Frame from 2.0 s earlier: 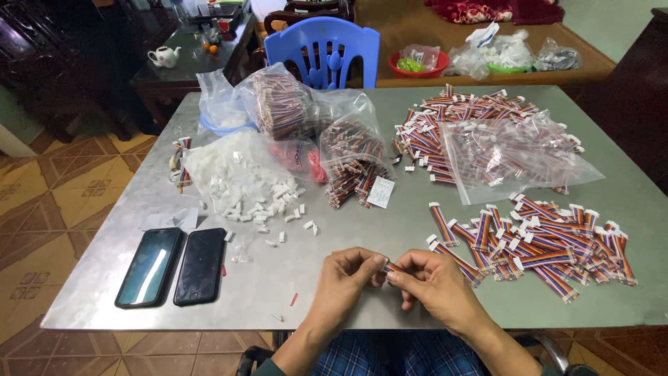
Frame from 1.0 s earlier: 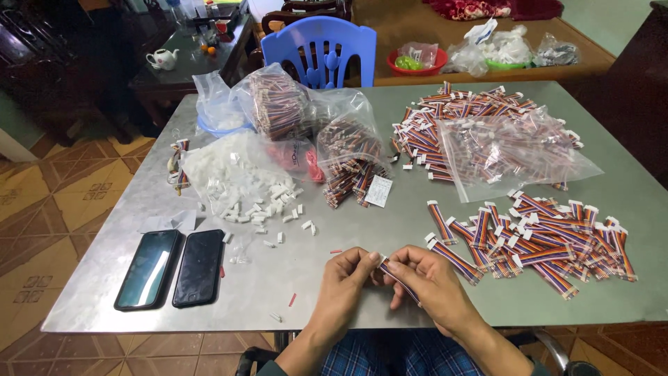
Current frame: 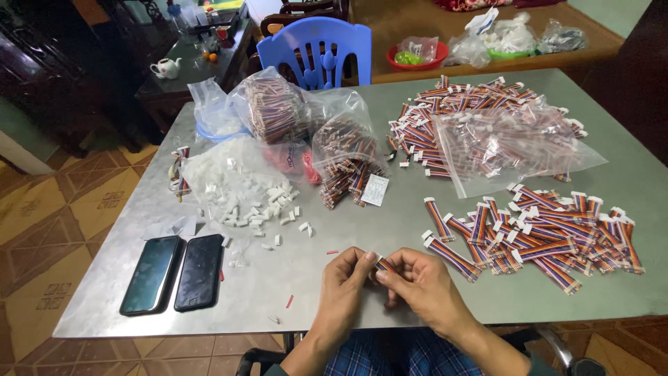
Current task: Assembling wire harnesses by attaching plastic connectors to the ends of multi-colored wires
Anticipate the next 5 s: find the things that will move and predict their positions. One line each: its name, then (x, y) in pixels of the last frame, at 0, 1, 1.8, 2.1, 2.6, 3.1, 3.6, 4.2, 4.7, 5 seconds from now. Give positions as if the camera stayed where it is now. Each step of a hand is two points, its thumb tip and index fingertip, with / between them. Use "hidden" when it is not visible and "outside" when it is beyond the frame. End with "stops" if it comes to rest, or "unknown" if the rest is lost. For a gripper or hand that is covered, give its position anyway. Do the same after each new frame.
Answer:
multi-colored ribbon wire with white connector: (388, 268) (412, 272) (391, 269) (437, 240) hidden hidden hidden hidden hidden hidden
multi-colored ribbon wire: hidden hidden hidden hidden hidden hidden hidden (356, 231) (385, 254) (388, 261)
pile of wire harnesses with white connectors: (538, 235) (538, 235) (538, 235) (538, 235) (553, 232) (567, 235) (570, 235) stops
left hand: (373, 254)/(372, 274) (328, 250)/(302, 207) (377, 251)/(378, 267) (371, 249)/(374, 250) (336, 198)/(337, 190) (367, 206)/(378, 183) (367, 184)/(373, 176) (356, 253)/(344, 239) (381, 278)/(359, 267) (385, 284)/(366, 270)
right hand: (378, 273)/(382, 277) (395, 263)/(397, 270) (388, 271)/(393, 292) (428, 244)/(434, 247) (441, 248)/(440, 230) (454, 242)/(449, 222) (477, 245)/(462, 228) (469, 253)/(471, 240) (378, 276)/(378, 278) (379, 283)/(385, 286)

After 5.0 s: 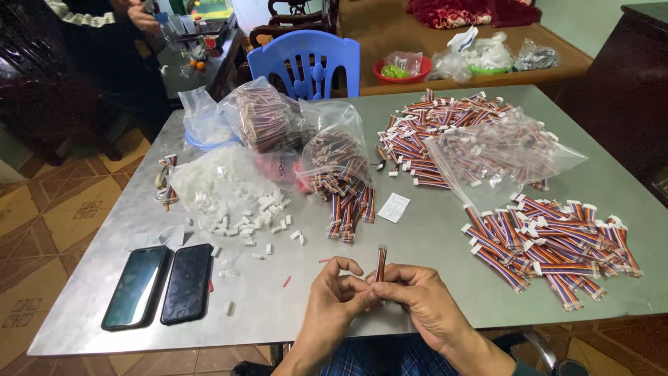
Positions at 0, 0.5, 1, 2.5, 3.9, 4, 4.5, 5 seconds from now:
multi-colored ribbon wire: (381, 266) (388, 290) (389, 319) (381, 270) (380, 272) (380, 273) (382, 279) (383, 279)
small white plastic connector: hidden hidden hidden (353, 265) (368, 268) (369, 268) (373, 275) (372, 275)
left hand: (378, 289)/(359, 276) (382, 284)/(374, 271) (383, 289)/(376, 295) (353, 262)/(356, 264) (365, 265)/(373, 256) (365, 267)/(374, 258) (367, 272)/(376, 264) (369, 272)/(377, 265)
right hand: (372, 289)/(378, 291) (381, 278)/(393, 295) (374, 304)/(390, 311) (379, 269)/(377, 277) (376, 273)/(374, 281) (377, 274)/(377, 282) (380, 278)/(384, 290) (381, 277)/(388, 292)

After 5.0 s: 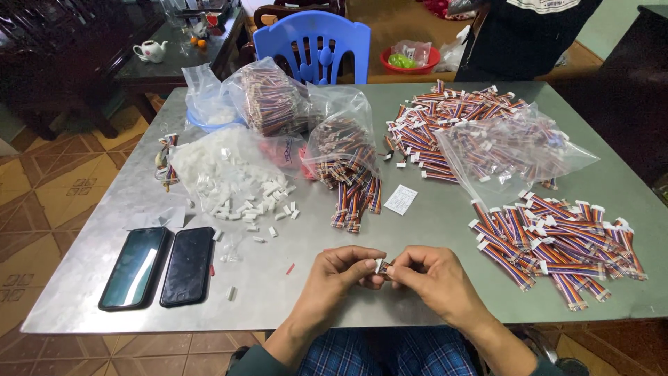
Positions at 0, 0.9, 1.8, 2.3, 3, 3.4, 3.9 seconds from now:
left hand: (376, 263)/(384, 256) (376, 269)/(384, 259) (374, 269)/(384, 260) (374, 265)/(382, 257) (377, 258)/(376, 271) (372, 252)/(372, 270) (375, 254)/(378, 268)
right hand: (387, 269)/(394, 284) (383, 269)/(391, 284) (383, 273)/(387, 279) (380, 272)/(383, 279) stops

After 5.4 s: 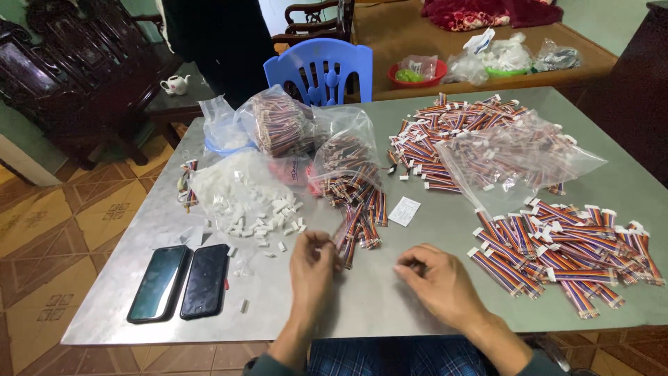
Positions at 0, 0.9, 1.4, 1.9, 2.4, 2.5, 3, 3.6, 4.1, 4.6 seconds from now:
multi-colored ribbon wire: (342, 232) (383, 266) (391, 273) (392, 277) (382, 302) (384, 304) (374, 277) (385, 267) (389, 265) (385, 270)
left hand: (329, 246)/(329, 240) (380, 285)/(381, 296) (389, 294)/(387, 304) (390, 296)/(388, 307) (376, 277)/(373, 285) (381, 281)/(375, 287) (369, 270)/(360, 286) (282, 243)/(279, 240) (367, 265)/(369, 264) (369, 264)/(377, 255)
right hand: (396, 271)/(398, 271) (375, 283)/(381, 291) (384, 274)/(403, 282) (387, 270)/(397, 276) (366, 295)/(376, 303) (373, 297)/(388, 307) (372, 281)/(370, 291) (385, 271)/(388, 279) (388, 266)/(390, 276) (384, 273)/(381, 278)

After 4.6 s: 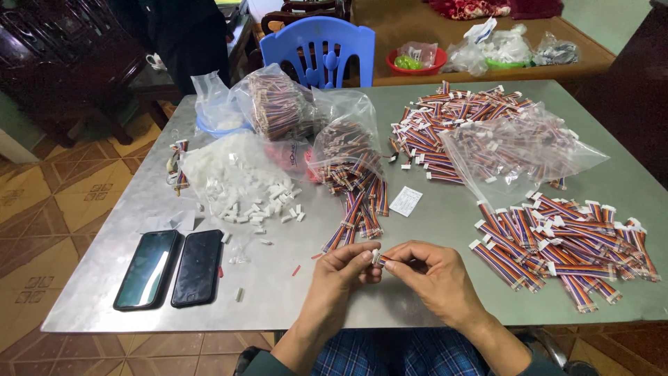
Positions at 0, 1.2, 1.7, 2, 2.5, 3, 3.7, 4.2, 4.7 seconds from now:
small white plastic connector: (376, 257) (380, 265) (381, 265) (385, 269) (384, 270) (384, 267) stops
left hand: (371, 254)/(379, 245) (377, 266)/(384, 255) (378, 266)/(386, 256) (380, 268)/(386, 256) (380, 267)/(387, 260) (379, 265)/(387, 257) (380, 266)/(386, 259) (381, 267)/(388, 260) (378, 258)/(382, 264)
right hand: (388, 264)/(384, 269) (389, 269)/(396, 282) (390, 270)/(398, 279) (393, 273)/(400, 281) (392, 270)/(396, 279) (391, 270)/(395, 280) (387, 276)/(392, 279) (388, 271)/(387, 275) (386, 268)/(387, 275)

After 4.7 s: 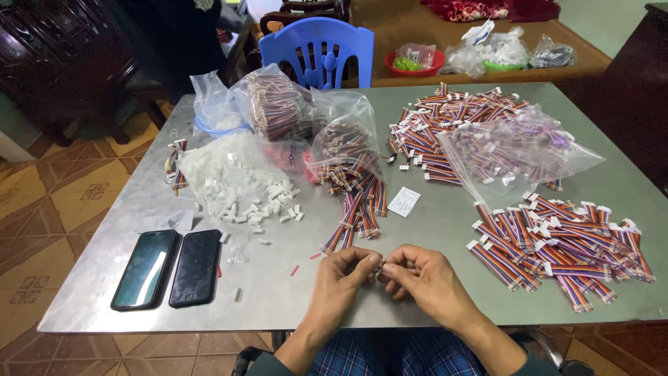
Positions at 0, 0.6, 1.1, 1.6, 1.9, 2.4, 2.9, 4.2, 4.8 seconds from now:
multi-colored ribbon wire: (386, 269) (387, 271) (388, 268) (415, 274) (415, 272) (413, 278) (395, 280) (470, 254) (470, 254)
multi-colored ribbon wire: hidden hidden hidden hidden hidden (365, 239) (375, 255) (391, 250) (401, 268)
small white plastic connector: (379, 265) (377, 265) (380, 259) (398, 251) (397, 247) (393, 254) (380, 265) (448, 235) (448, 235)
left hand: (377, 257)/(380, 264) (372, 253)/(371, 275) (376, 258)/(377, 270) (360, 222)/(341, 221) (341, 206)/(343, 210) (359, 251)/(370, 247) (378, 261)/(371, 276) (392, 271)/(372, 270) (399, 288)/(381, 274)
right hand: (384, 267)/(385, 275) (377, 269)/(379, 274) (377, 270)/(379, 277) (396, 261)/(397, 265) (397, 259)/(396, 265) (393, 263)/(395, 270) (386, 269)/(389, 286) (385, 270)/(386, 274) (395, 261)/(402, 267)

